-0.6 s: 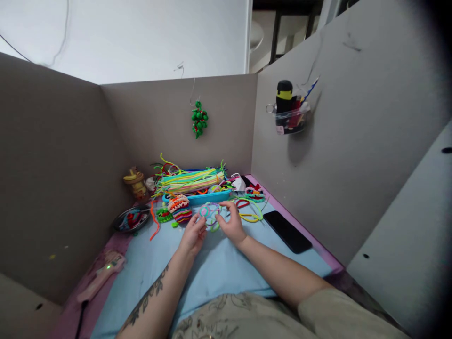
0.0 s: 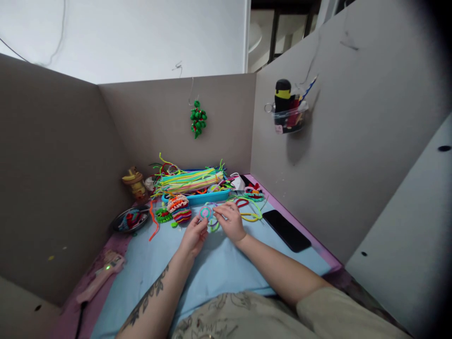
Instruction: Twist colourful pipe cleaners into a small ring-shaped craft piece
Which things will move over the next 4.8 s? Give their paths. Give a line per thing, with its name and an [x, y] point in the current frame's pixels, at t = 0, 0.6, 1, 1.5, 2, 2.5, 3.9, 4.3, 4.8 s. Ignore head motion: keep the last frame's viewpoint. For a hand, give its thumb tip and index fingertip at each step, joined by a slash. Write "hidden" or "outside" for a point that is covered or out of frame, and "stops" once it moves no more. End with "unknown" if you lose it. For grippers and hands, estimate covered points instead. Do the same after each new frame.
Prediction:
left hand: [208, 219]/[207, 216] [210, 220]/[209, 218] [211, 224]/[209, 218] [208, 222]/[209, 217] [210, 224]/[210, 218] [212, 227]/[213, 221] [210, 221]/[206, 227] [205, 216]/[202, 213] [208, 221]/[209, 223]
right hand: [216, 214]/[211, 210] [214, 214]/[213, 213] [211, 219]/[216, 224] [215, 222]/[213, 220] [213, 226]/[216, 222] [215, 223]/[221, 222] [211, 225]/[218, 226] [214, 213]/[215, 208] [210, 224]/[214, 224]

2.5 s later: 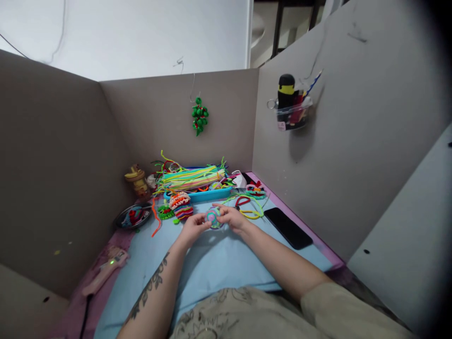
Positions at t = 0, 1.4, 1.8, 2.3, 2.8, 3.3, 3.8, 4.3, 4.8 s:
left hand: [214, 224]/[214, 218] [211, 218]/[207, 223] [206, 212]/[203, 210] [210, 218]/[210, 220] [207, 214]/[203, 210] [209, 217]/[208, 219] [211, 219]/[211, 222] [208, 216]/[209, 219] [203, 212]/[203, 208]
right hand: [216, 220]/[222, 218] [213, 222]/[219, 222] [215, 210]/[216, 205] [211, 220]/[215, 221] [212, 211]/[215, 215] [212, 216]/[215, 217] [211, 220]/[212, 222] [210, 220]/[215, 221] [213, 214]/[216, 216]

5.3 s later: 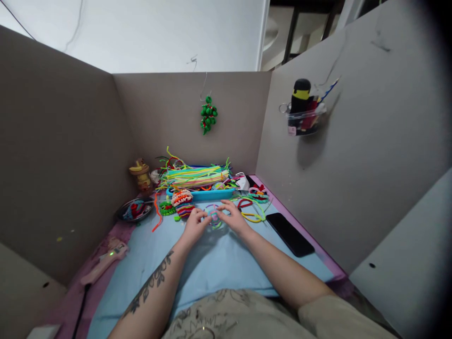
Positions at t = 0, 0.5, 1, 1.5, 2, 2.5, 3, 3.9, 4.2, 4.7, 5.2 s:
right hand: [218, 213]/[219, 210] [214, 220]/[215, 222] [217, 210]/[218, 214] [217, 213]/[218, 214] [216, 211]/[218, 216] [215, 213]/[219, 217] [215, 215]/[220, 220] [217, 211]/[218, 218] [216, 214]/[219, 219] [215, 213]/[216, 216] [215, 216]/[214, 216]

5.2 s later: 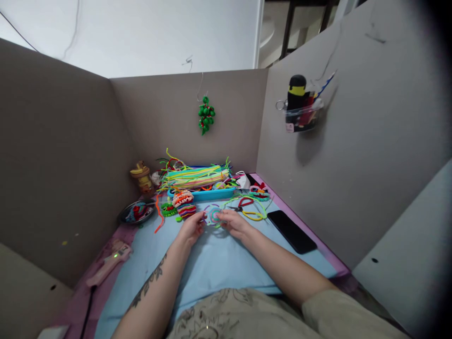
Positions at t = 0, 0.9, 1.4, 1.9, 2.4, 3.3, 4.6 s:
right hand: [215, 215]/[214, 215] [211, 225]/[209, 225] [215, 214]/[211, 208] [215, 211]/[214, 214] [220, 207]/[218, 208] [217, 211]/[217, 213] [216, 211]/[218, 213]

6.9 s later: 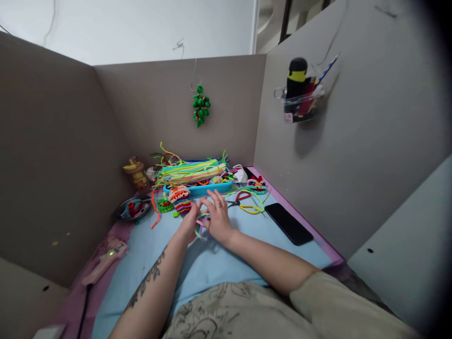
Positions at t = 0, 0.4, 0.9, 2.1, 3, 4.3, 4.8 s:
pastel pipe cleaner ring craft: [203, 226] [206, 221] [207, 225] [204, 223] [206, 222] [204, 222] [213, 206]
left hand: [196, 201]/[207, 199] [195, 202]/[209, 201] [208, 206]/[215, 213] [199, 202]/[213, 202] [203, 204]/[212, 207] [194, 203]/[205, 205] [196, 205]/[198, 203]
right hand: [205, 217]/[200, 203] [204, 215]/[207, 208] [210, 214]/[208, 194] [202, 219]/[205, 212] [204, 218]/[205, 203] [206, 219]/[207, 213] [215, 204]/[214, 204]

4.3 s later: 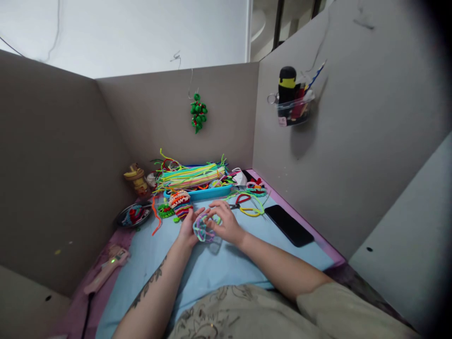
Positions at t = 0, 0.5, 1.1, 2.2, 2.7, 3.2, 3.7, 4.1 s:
pastel pipe cleaner ring craft: [205, 227] [213, 211] [209, 213] [209, 213] [208, 209] stops
left hand: [195, 208]/[205, 210] [196, 210]/[198, 208] [200, 211]/[198, 203] [211, 216]/[203, 207] [207, 213]/[201, 205] stops
right hand: [206, 224]/[207, 218] [215, 208]/[214, 208] [220, 203]/[219, 205] [212, 212]/[214, 215] [212, 211]/[213, 214] [212, 211]/[213, 213] [211, 212]/[212, 215] [211, 212]/[210, 212]

